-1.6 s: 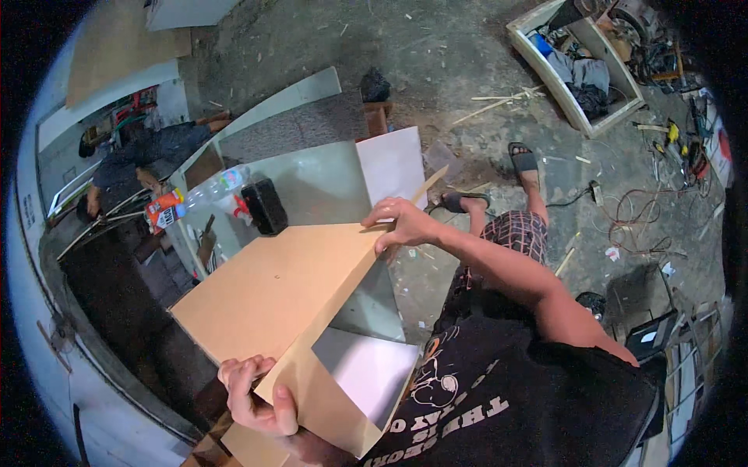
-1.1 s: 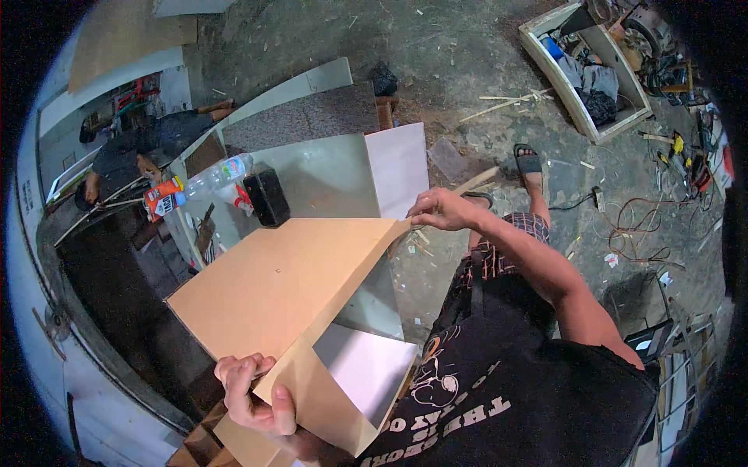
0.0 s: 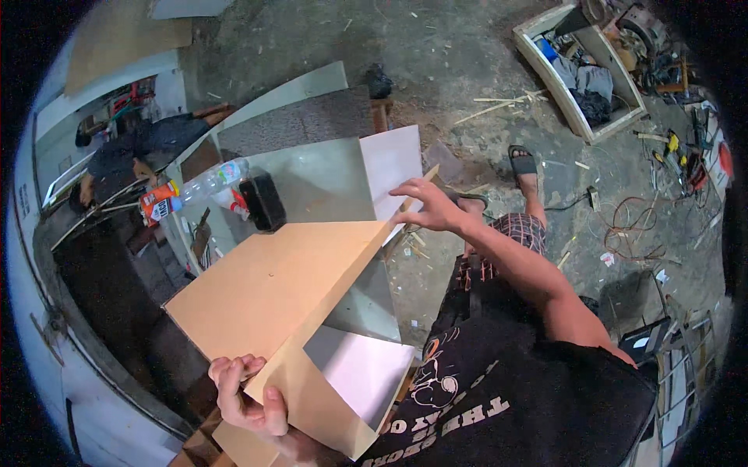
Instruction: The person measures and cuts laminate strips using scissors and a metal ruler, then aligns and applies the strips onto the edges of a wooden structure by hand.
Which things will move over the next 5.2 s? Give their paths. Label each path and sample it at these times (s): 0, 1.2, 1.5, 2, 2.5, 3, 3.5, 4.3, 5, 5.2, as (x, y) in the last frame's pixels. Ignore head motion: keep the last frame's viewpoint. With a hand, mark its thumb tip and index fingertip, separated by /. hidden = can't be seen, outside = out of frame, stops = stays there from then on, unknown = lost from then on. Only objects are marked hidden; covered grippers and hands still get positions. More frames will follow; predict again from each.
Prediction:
narrow light laminate strip: (418, 189) (407, 199) stops
left hand: (276, 390)/(230, 356) (275, 384)/(222, 346) (263, 385)/(206, 345) (256, 371)/(208, 335) (294, 395)/(238, 379) (366, 429)/(335, 452) (400, 378)/(378, 378) (361, 346)/(355, 339) (309, 308)/(305, 304) (302, 320)/(301, 316)
right hand: (395, 224)/(390, 196) (328, 320)/(307, 289) (306, 336)/(299, 303) (293, 328)/(295, 292) (390, 177)/(383, 171) (446, 155)/(444, 152) (425, 261)/(420, 249) (443, 320)/(438, 303) (440, 347)/(446, 339) (445, 349)/(451, 340)

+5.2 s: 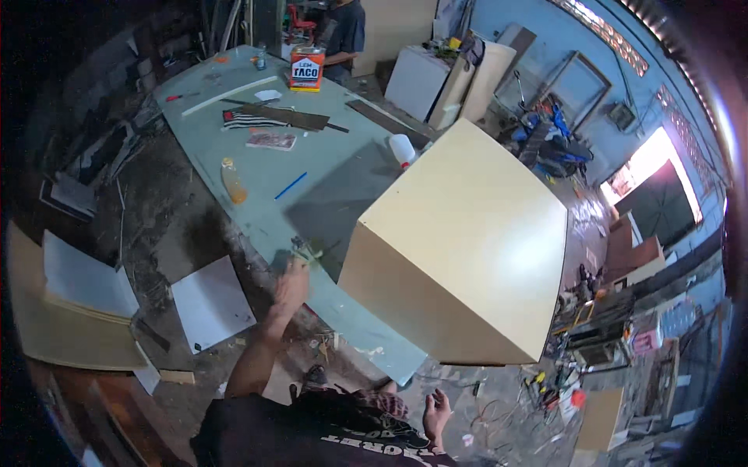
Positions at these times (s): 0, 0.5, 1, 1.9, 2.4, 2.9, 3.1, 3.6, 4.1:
green-handled scissors: (304, 251) (389, 398) (530, 415) (521, 386) (511, 389) (498, 373) (494, 345) (482, 291) (470, 283)
left hand: (307, 270)/(303, 267) (373, 389)/(360, 384) (502, 428)/(498, 422) (479, 413)/(485, 409) (467, 415)/(475, 411) (472, 439)/(513, 407) (564, 348)/(572, 290) (555, 259)/(559, 254) (477, 264)/(469, 258)
right hand: (428, 396)/(438, 388) (419, 404)/(412, 402) (487, 405)/(478, 412) (504, 401)/(497, 384) (490, 394)/(482, 386) (485, 364)/(480, 357) (486, 336)/(470, 329) (479, 283)/(463, 277) (476, 277)/(457, 273)

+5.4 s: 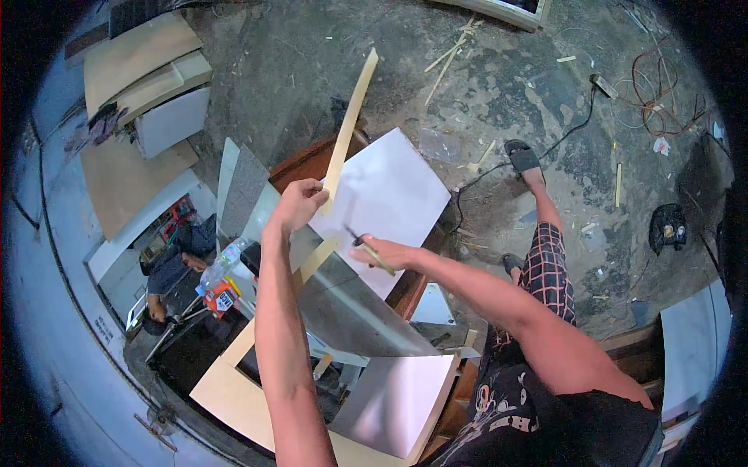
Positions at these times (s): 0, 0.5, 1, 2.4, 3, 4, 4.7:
green-handled scissors: (368, 250) (582, 189) (599, 188) hidden hidden hidden hidden
narrow light laminate strip: (349, 126) (250, 82) (30, 236) hidden hidden hidden hidden
left hand: (328, 195)/(326, 196) (279, 192)/(285, 182) (165, 300)/(165, 300) unknown
right hand: (351, 258)/(361, 256) (575, 189)/(584, 183) (586, 180)/(593, 181) unknown

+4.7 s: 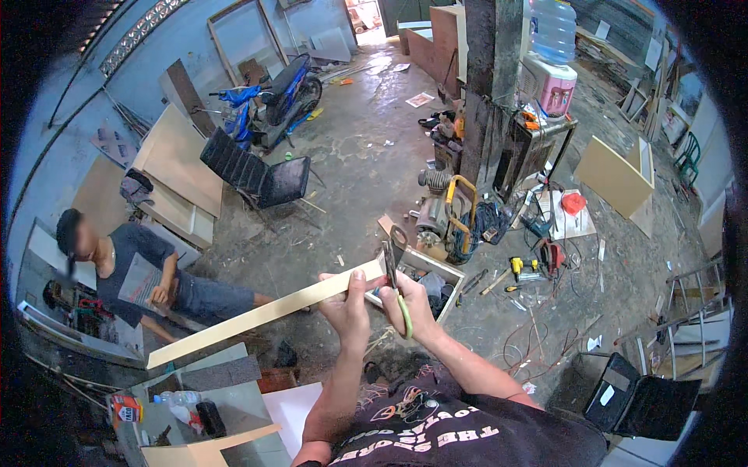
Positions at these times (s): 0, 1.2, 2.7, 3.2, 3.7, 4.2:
green-handled scissors: (399, 299) (385, 295) (385, 329) (352, 341) (318, 305) (306, 300)
narrow light laminate strip: (267, 313) (260, 313) (320, 318) (268, 321) (253, 331) (240, 338)
left hand: (357, 272)/(344, 271) (340, 265)/(335, 266) (335, 390)/(337, 392) (270, 376)/(274, 372) (257, 367)/(259, 366) (235, 359)/(238, 363)
right hand: (377, 291)/(378, 284) (365, 295)/(366, 276) (376, 338)/(379, 334) (346, 351)/(347, 345) (320, 314)/(316, 314) (298, 304)/(305, 309)

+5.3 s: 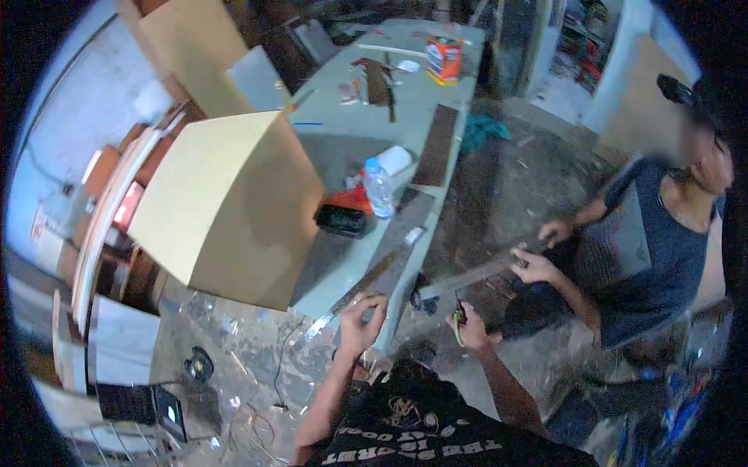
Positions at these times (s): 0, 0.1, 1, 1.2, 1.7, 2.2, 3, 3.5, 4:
green-handled scissors: (458, 320) (457, 312) (457, 285) (433, 169) (461, 256) (439, 204) (426, 205) stops
wide dark brown laminate piece: (436, 145) (436, 145) (436, 145) (436, 145) (436, 145) (436, 145) (433, 145) (451, 122) (284, 81)
left hand: (385, 307)/(384, 299) (358, 327)/(356, 323) (329, 410)/(332, 409) (312, 404)/(310, 399) (373, 419)/(373, 417) (358, 406)/(358, 405) (375, 410)/(377, 411) (371, 420)/(370, 417) (348, 439)/(354, 439)
right hand: (449, 318)/(459, 305) (443, 306)/(453, 292) (449, 277)/(458, 265) (416, 156)/(424, 150) (454, 245)/(460, 247) (441, 214)/(443, 199) (427, 185)/(431, 188) (460, 130)/(455, 136) (323, 159)/(337, 136)

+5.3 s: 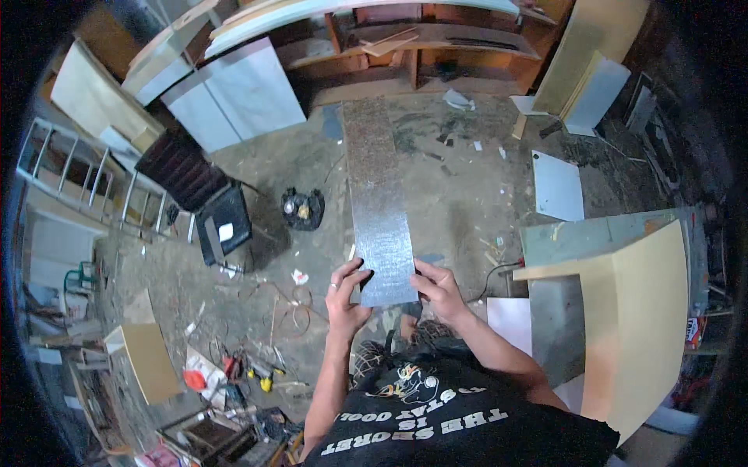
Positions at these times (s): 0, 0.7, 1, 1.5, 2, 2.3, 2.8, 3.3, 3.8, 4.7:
wide dark brown laminate piece: (378, 204) (457, 129) (504, 131) (559, 145) (603, 195) (620, 196) (636, 215) (642, 211) (654, 241) (640, 227)
left hand: (374, 290)/(367, 271) (430, 139)/(435, 126) (497, 121)/(503, 113) (580, 124)/(581, 128) (621, 200)/(619, 207) (630, 217)/(624, 222) (634, 246)/(627, 254) (643, 241)/(634, 252) (661, 273)/(649, 282) (668, 267)/(659, 276)
right hand: (411, 279)/(403, 261) (464, 146)/(457, 153) (511, 151)/(498, 158) (583, 191)/(580, 193) (597, 236)/(590, 239) (610, 235)/(597, 252) (539, 263)/(509, 292) (493, 294)/(473, 334) (481, 383)/(470, 390) (580, 393)/(577, 393)

